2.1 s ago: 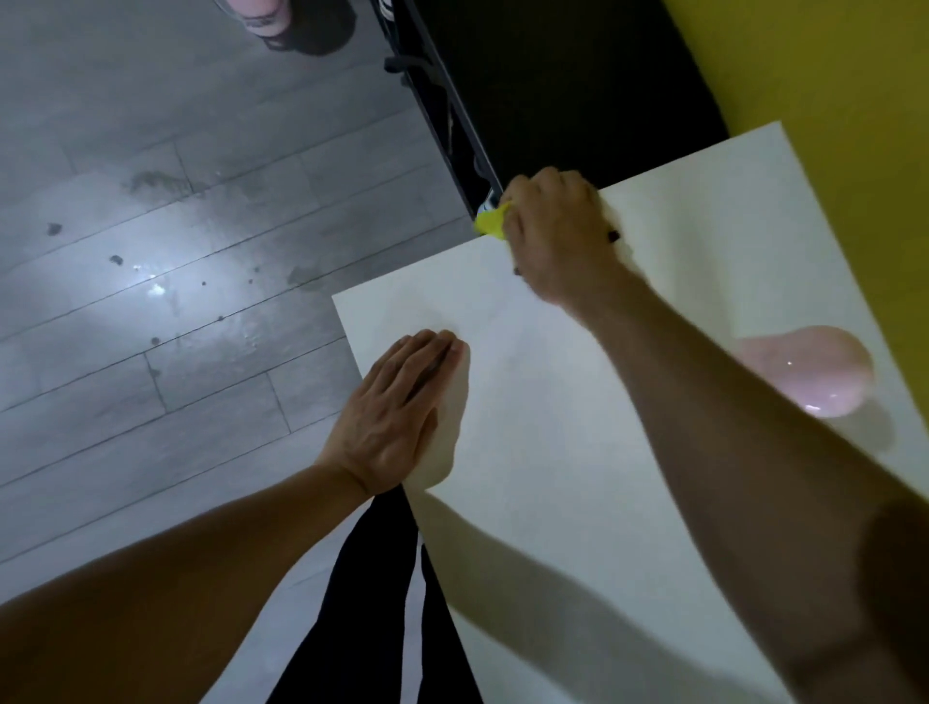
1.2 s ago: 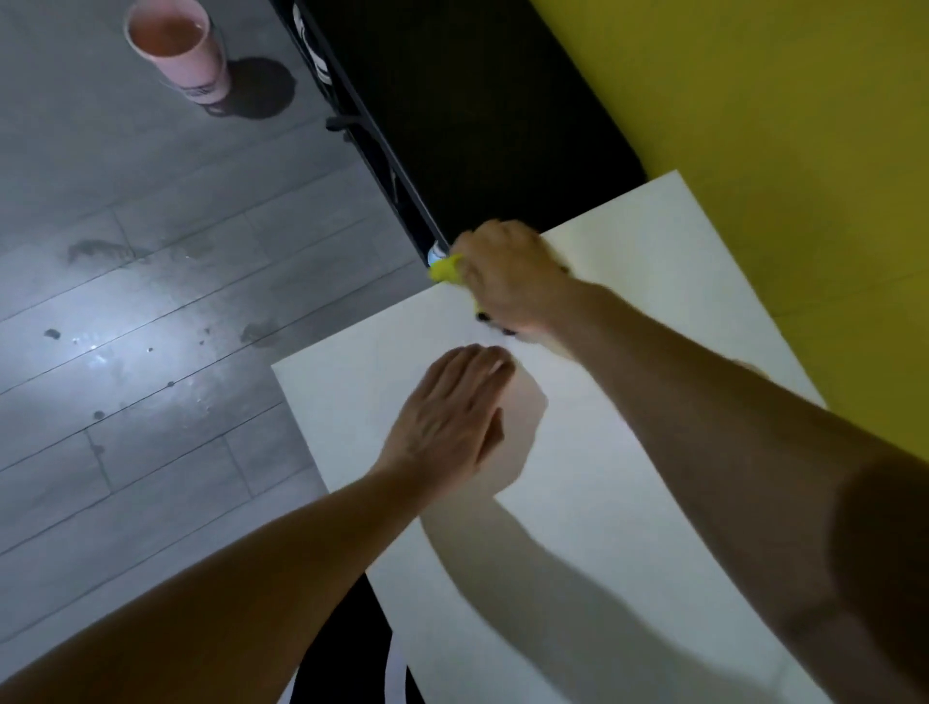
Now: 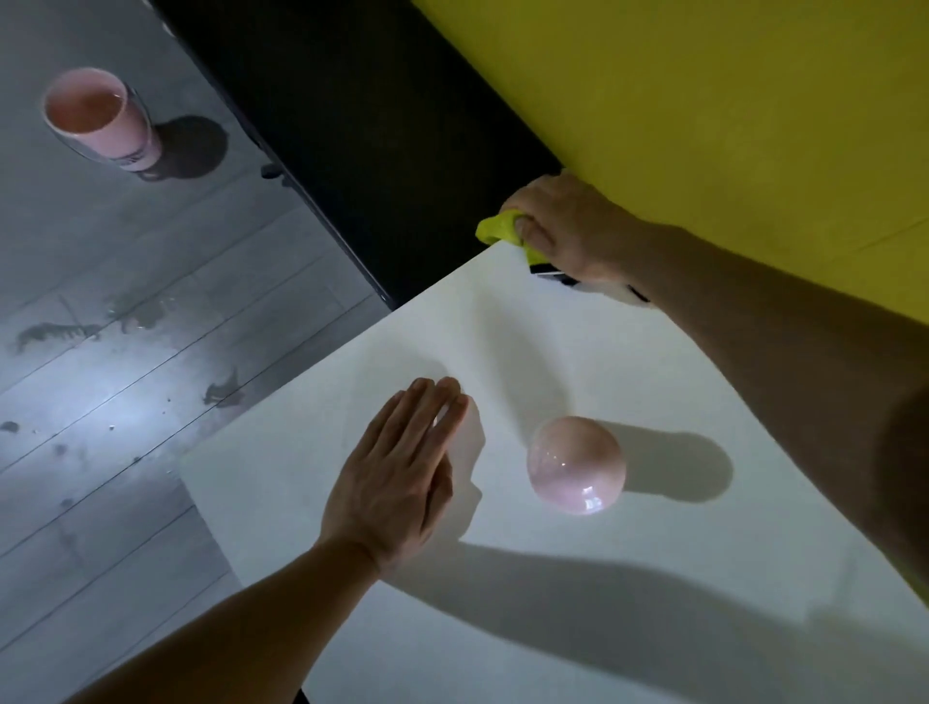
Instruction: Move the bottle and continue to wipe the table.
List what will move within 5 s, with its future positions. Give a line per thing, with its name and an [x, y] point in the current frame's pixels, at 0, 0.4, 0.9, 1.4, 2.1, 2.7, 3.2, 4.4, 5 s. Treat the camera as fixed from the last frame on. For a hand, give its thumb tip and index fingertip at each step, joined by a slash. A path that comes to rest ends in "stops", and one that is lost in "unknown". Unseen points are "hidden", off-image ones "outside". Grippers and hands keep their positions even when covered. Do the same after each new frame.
yellow cloth with black trim: [520, 235] [534, 211] [636, 273] [611, 247] [679, 324] [749, 414] [886, 568] [789, 468] [922, 618]
left hand: [444, 450]/[454, 393] [444, 450]/[453, 390] [439, 450]/[449, 388] [441, 447]/[449, 389] [438, 452]/[449, 392] outside/[698, 633] [695, 692]/[715, 614] [695, 683]/[720, 609] [699, 690]/[722, 615]
right hand: [519, 218]/[514, 214] [548, 199]/[544, 198] [648, 274]/[655, 252] [619, 248]/[627, 224] [691, 335]/[699, 314] [763, 424]/[774, 396] [914, 585]/[915, 567] [804, 477]/[812, 436] outside

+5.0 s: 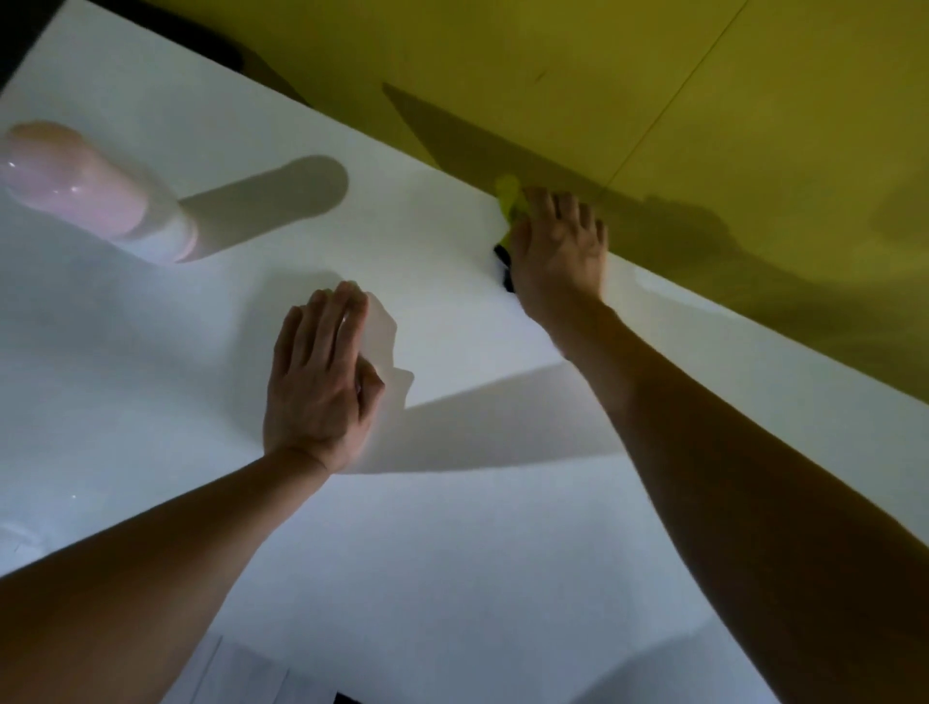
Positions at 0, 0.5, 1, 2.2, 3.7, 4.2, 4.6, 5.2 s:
yellow cloth with black trim: [518, 218] [552, 237] [576, 247] [746, 324] [813, 365] [741, 326] outside outside
left hand: [357, 360]/[348, 294] [546, 432]/[541, 363] [555, 428]/[545, 357] [557, 426]/[549, 357] [558, 426]/[551, 358] [787, 532]/[790, 484] [822, 539]/[834, 480] [824, 532]/[841, 476]
right hand: [525, 220]/[534, 202] [560, 246]/[561, 227] [588, 251]/[588, 229] [762, 339]/[756, 315] [836, 370]/[827, 347] [735, 339]/[755, 300] outside outside

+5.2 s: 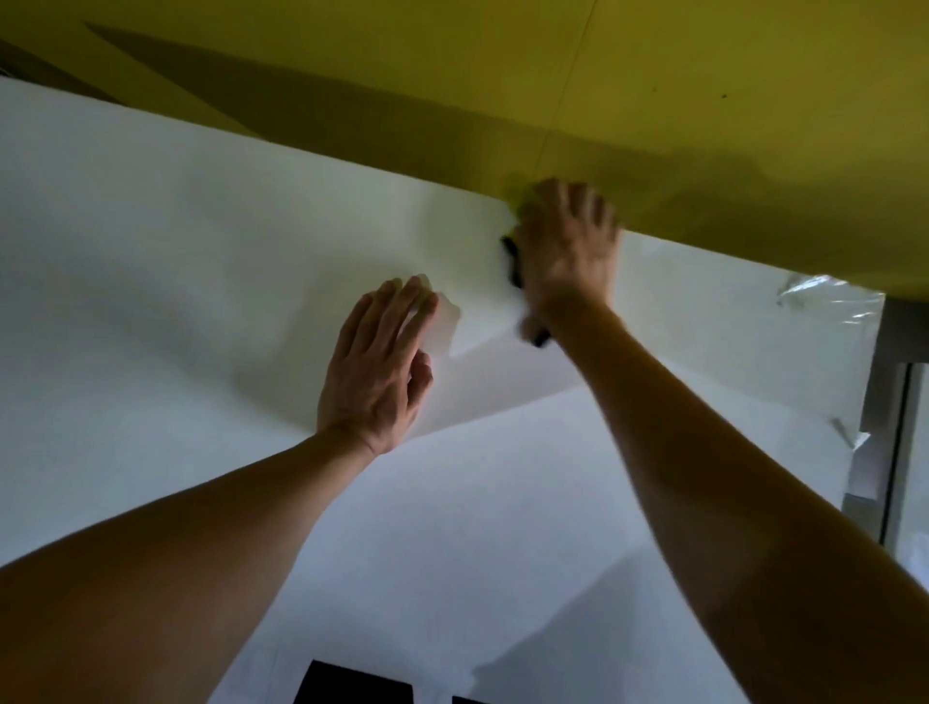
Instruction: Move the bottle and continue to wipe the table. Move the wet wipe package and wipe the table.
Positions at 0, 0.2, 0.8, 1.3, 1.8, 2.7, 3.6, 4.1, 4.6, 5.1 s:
yellow cloth with black trim: [527, 221] [637, 238] [589, 233] [532, 221] [705, 268] [712, 265] [842, 292] [928, 370] outside outside
left hand: [416, 347]/[424, 289] [414, 343]/[424, 286] [417, 345]/[425, 289] [420, 343]/[429, 288] [631, 422]/[647, 362] [675, 419]/[693, 360] [678, 415]/[701, 358] [682, 419]/[700, 362] [762, 623]/[781, 566] outside
right hand: [523, 227]/[543, 199] [659, 238]/[672, 227] [598, 230]/[611, 218] [540, 219]/[558, 203] [729, 256]/[723, 246] [709, 270]/[732, 246] [883, 289]/[860, 274] outside outside outside

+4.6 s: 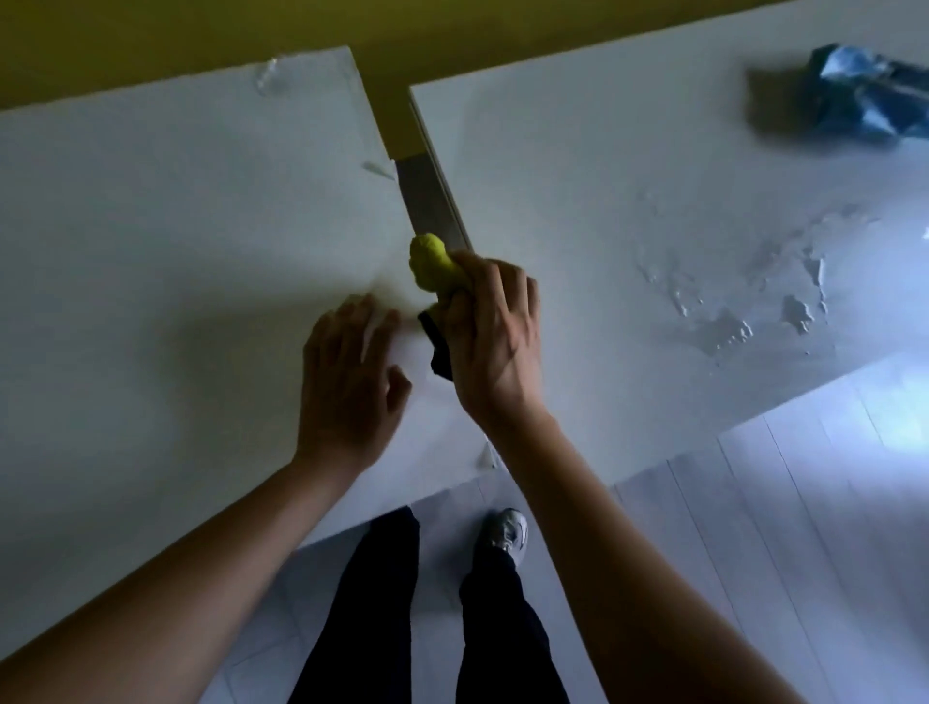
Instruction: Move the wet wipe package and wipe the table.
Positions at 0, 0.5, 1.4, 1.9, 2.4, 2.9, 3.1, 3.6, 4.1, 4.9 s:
yellow cloth with black trim: [443, 279] [634, 405] [572, 421] [719, 362] [750, 323] [548, 341] [697, 286] [556, 318] [720, 214] [633, 156]
left hand: [391, 366]/[386, 312] [547, 485]/[519, 429] [543, 496]/[516, 429] [578, 488]/[565, 460] [566, 495]/[562, 468] [565, 502]/[558, 467] [557, 502]/[562, 470] [568, 495]/[561, 476] [581, 403]/[566, 357] [559, 338]/[550, 302]
right hand: [460, 298]/[458, 262] [648, 418]/[653, 375] [572, 447]/[565, 407] [683, 377]/[691, 328] [725, 331]/[726, 289] [530, 369]/[507, 335] [673, 303]/[668, 258] [542, 347]/[518, 308] [694, 216]/[696, 175] [607, 172]/[606, 124]

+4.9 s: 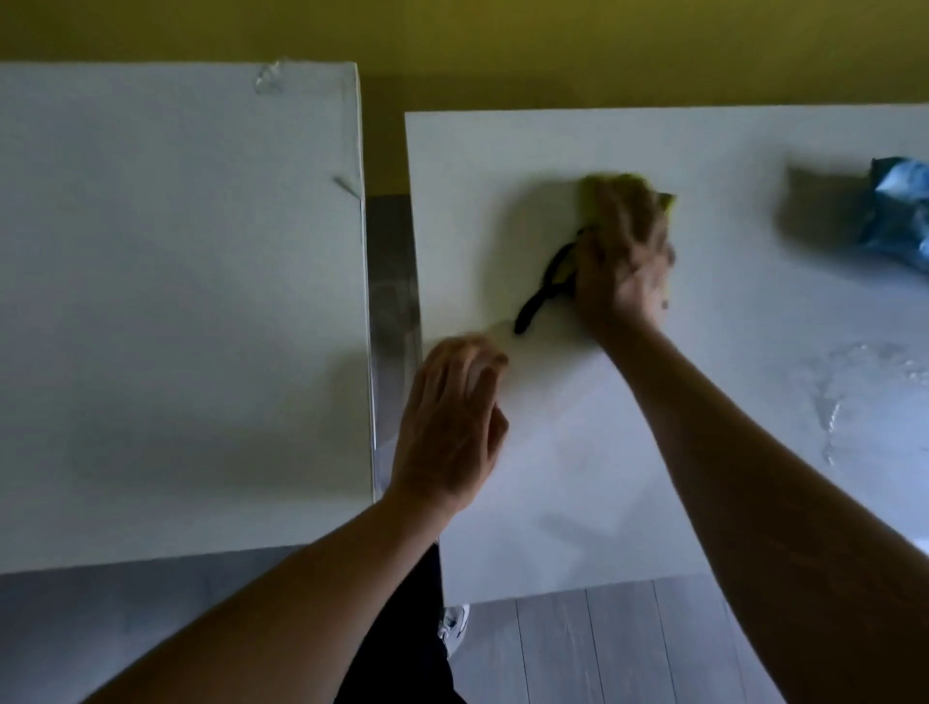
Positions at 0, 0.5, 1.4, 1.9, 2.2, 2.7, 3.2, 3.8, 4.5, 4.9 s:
yellow cloth with black trim: [621, 225] [665, 185] [692, 126] [476, 159] [750, 131] [631, 184] [704, 254] [725, 347] [824, 427] [770, 454]
left hand: [486, 402]/[491, 360] [480, 398]/[493, 354] [476, 396]/[487, 356] [479, 397]/[483, 356] [569, 345]/[559, 304] [582, 339]/[581, 283] [587, 338]/[583, 288] [585, 337]/[585, 288] [587, 340]/[589, 293] [588, 341]/[591, 297]
right hand: [588, 236]/[598, 185] [638, 192]/[643, 147] [671, 124]/[681, 79] [458, 181]/[445, 138] [731, 140]/[731, 92] [616, 205]/[604, 159] [682, 272]/[684, 225] [693, 364]/[697, 319] [787, 443]/[808, 392] [734, 475]/[755, 421]

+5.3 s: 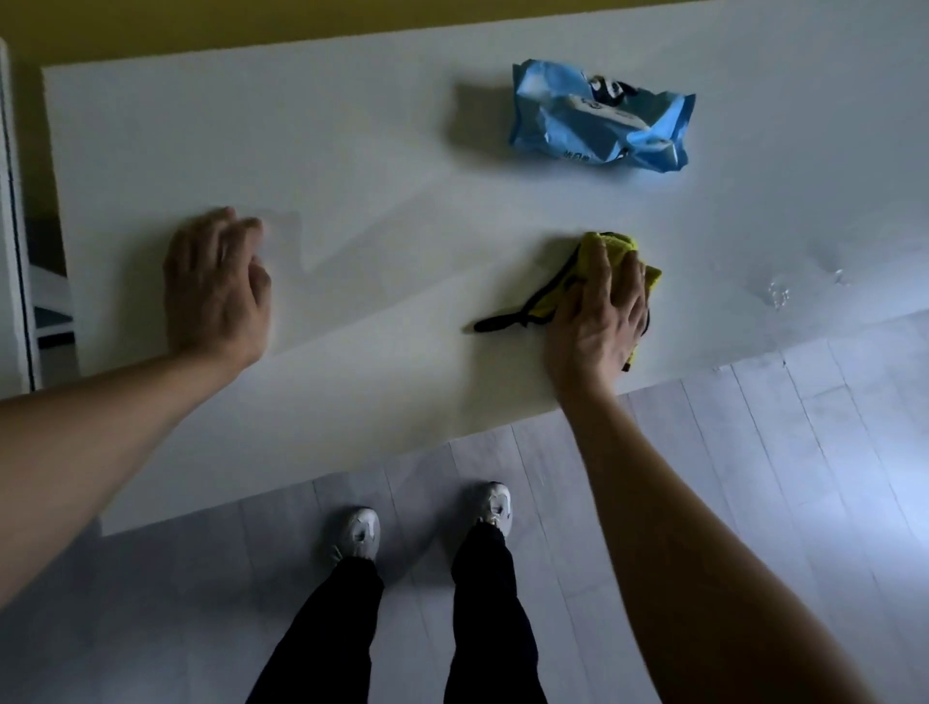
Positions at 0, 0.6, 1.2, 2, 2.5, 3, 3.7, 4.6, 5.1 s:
yellow cloth with black trim: [607, 283] [609, 253] [607, 253] [533, 333] [678, 275] [626, 208] [532, 167] [576, 89] [393, 81]
blue wet wipe package: [599, 118] [605, 121] [368, 170] [278, 195] stops
left hand: [251, 264]/[252, 228] [537, 178]/[584, 84] [348, 236]/[334, 191] [453, 315]/[455, 273] [437, 306]/[428, 259] [424, 303]/[419, 265] [403, 258]/[389, 210] [440, 259]/[430, 212] [444, 271]/[437, 231]
right hand: [582, 287]/[607, 243] [587, 278]/[592, 226] [587, 278]/[592, 225] [512, 371]/[506, 317] [653, 295]/[672, 244] [606, 227]/[610, 180] [519, 187]/[513, 147] [558, 108]/[561, 62] [367, 110]/[351, 61]

